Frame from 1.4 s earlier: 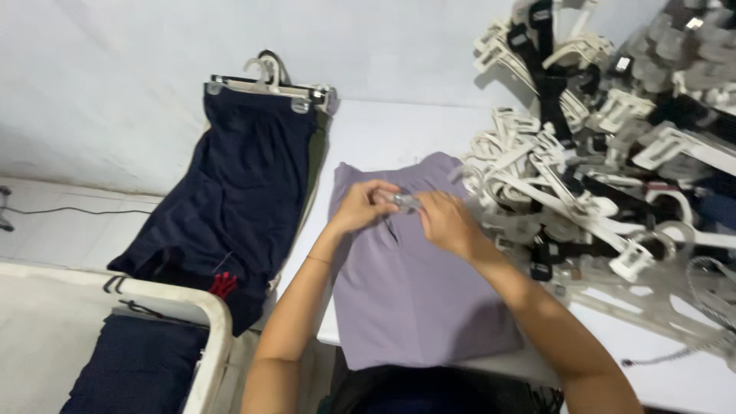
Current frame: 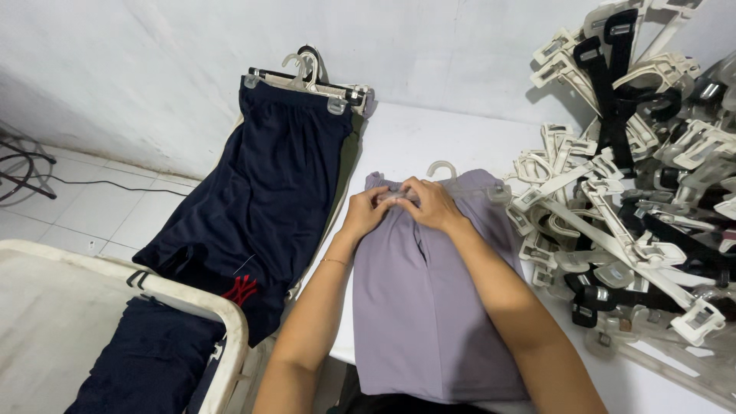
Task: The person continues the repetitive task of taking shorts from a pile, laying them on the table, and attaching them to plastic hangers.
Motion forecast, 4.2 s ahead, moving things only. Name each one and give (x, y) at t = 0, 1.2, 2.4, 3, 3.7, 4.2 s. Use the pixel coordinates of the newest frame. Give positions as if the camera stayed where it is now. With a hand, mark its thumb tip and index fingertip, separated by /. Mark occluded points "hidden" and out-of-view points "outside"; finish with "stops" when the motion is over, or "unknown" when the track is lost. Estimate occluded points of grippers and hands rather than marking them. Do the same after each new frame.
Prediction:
clear plastic clip hanger: (449, 190) (455, 181) (457, 181) (459, 175) (432, 169) (425, 170)
left hand: (396, 207)/(388, 194) (390, 190)/(376, 185) (367, 197)/(378, 184) (377, 189)/(370, 190) (377, 200)/(372, 179) (376, 197)/(375, 188)
right hand: (398, 208)/(404, 194) (408, 176)/(413, 172) (418, 194)/(415, 174) (409, 185)/(412, 168) (386, 183)/(381, 182) (437, 189)/(437, 193)

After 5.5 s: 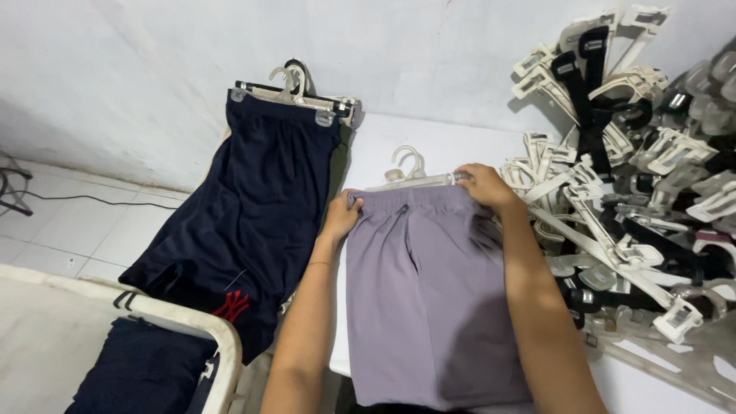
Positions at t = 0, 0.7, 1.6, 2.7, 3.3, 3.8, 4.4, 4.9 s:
left hand: (363, 204)/(362, 198) (363, 205)/(362, 198) (444, 181)/(451, 165) (444, 174)/(436, 163) (449, 179)/(441, 179) stops
right hand: (457, 189)/(455, 177) (463, 186)/(461, 173) (465, 178)/(460, 161) (473, 200)/(461, 196) (450, 224)/(461, 209) (455, 216)/(459, 209) (447, 201)/(455, 210) (444, 202)/(448, 205)

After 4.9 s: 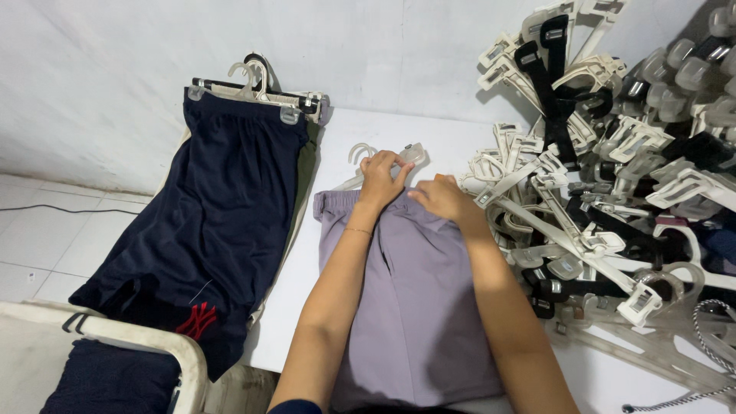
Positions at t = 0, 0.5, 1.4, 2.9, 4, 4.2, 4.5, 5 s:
left hand: (414, 173)/(404, 174) (414, 174)/(408, 173) (417, 177)/(414, 184) (420, 192)/(415, 186) (416, 187)/(411, 180) (412, 184)/(409, 177) (425, 183)/(418, 174) (423, 191)/(418, 182)
right hand: (410, 199)/(415, 202) (425, 201)/(435, 175) (436, 181)/(437, 174) (428, 183)/(428, 170) (431, 172)/(437, 157) (429, 183)/(441, 154) (424, 185)/(437, 156) (435, 193)/(418, 163)

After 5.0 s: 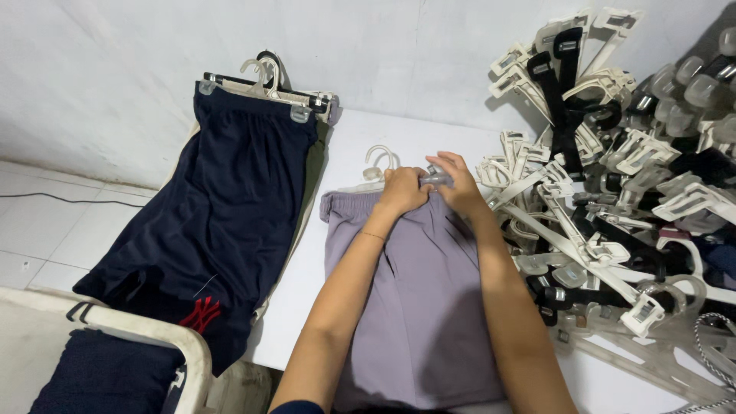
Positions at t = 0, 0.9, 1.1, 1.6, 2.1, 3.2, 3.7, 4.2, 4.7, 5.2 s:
lilac shorts: (417, 294) (416, 294) (419, 297) (420, 295) (421, 297) (404, 290) stops
left hand: (432, 193)/(427, 185) (426, 195)/(422, 186) (427, 196)/(424, 187) (427, 195)/(423, 186) (424, 200)/(424, 179) (336, 204)/(326, 195) (339, 206)/(335, 193) (336, 208)/(333, 195) (340, 206)/(335, 191) (331, 195)/(337, 188)
right hand: (444, 196)/(428, 166) (431, 205)/(429, 176) (431, 204)/(429, 177) (431, 204)/(429, 183) (425, 200)/(428, 181) (439, 203)/(434, 186) (357, 181)/(357, 184) (335, 175)/(331, 168) (349, 198)/(342, 181) (343, 207)/(334, 194)

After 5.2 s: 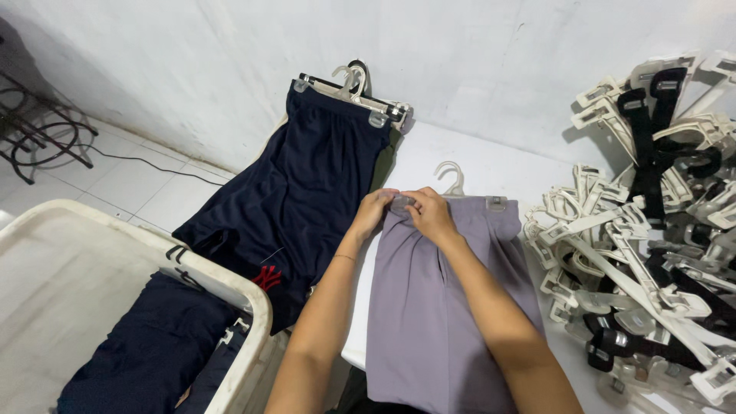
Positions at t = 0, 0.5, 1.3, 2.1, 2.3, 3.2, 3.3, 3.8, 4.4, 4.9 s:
left hand: (398, 200)/(403, 194) (404, 217)/(403, 199) (405, 214)/(403, 199) (405, 213)/(404, 200) (406, 213)/(405, 199) (406, 215)/(405, 202) (406, 213)/(403, 200) (406, 212)/(403, 199) (400, 207)/(398, 188) (405, 223)/(396, 202)
right hand: (407, 212)/(401, 198) (411, 215)/(411, 199) (406, 208)/(409, 200) (435, 215)/(433, 204) (425, 207)/(424, 196) (409, 214)/(403, 204) (407, 220)/(404, 204) (404, 218)/(406, 198) (427, 206)/(454, 176) (505, 225)/(514, 207)

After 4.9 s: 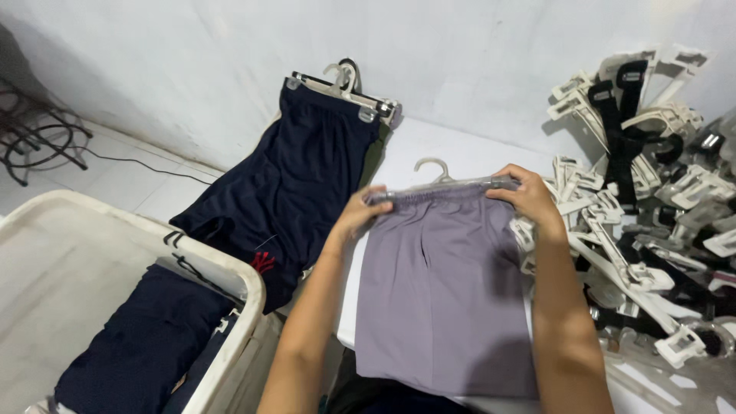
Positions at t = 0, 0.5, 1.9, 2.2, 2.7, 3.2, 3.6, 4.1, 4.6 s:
lilac shorts: (443, 287) (399, 213) (310, 154) (312, 154) (312, 151) hidden hidden hidden hidden
clear plastic clip hanger: (443, 184) (403, 106) (337, 90) (337, 90) (337, 90) hidden hidden hidden hidden
stack of navy and beige shorts: (294, 193) (294, 193) (294, 193) (294, 193) (248, 202) (311, 91) (316, 116) (307, 93) (307, 93)
purple shorts with black logo: hidden hidden hidden hidden hidden (304, 196) (304, 196) (303, 202) (307, 163)
left hand: (394, 210)/(385, 192) (372, 319)/(369, 308) (179, 198)/(236, 189) (216, 203)/(244, 203) (235, 216)/(252, 202) (280, 69)/(273, 66) (288, 125)/(279, 126) (271, 185)/(277, 160) (264, 144)/(264, 141)
right hand: (487, 210)/(494, 194) (443, 123)/(455, 117) (316, 283)/(287, 255) (306, 269)/(283, 258) (299, 244)/(291, 232) (364, 96)/(379, 96) (358, 128)/(389, 116) (335, 232)/(338, 214) (331, 163)/(338, 152)

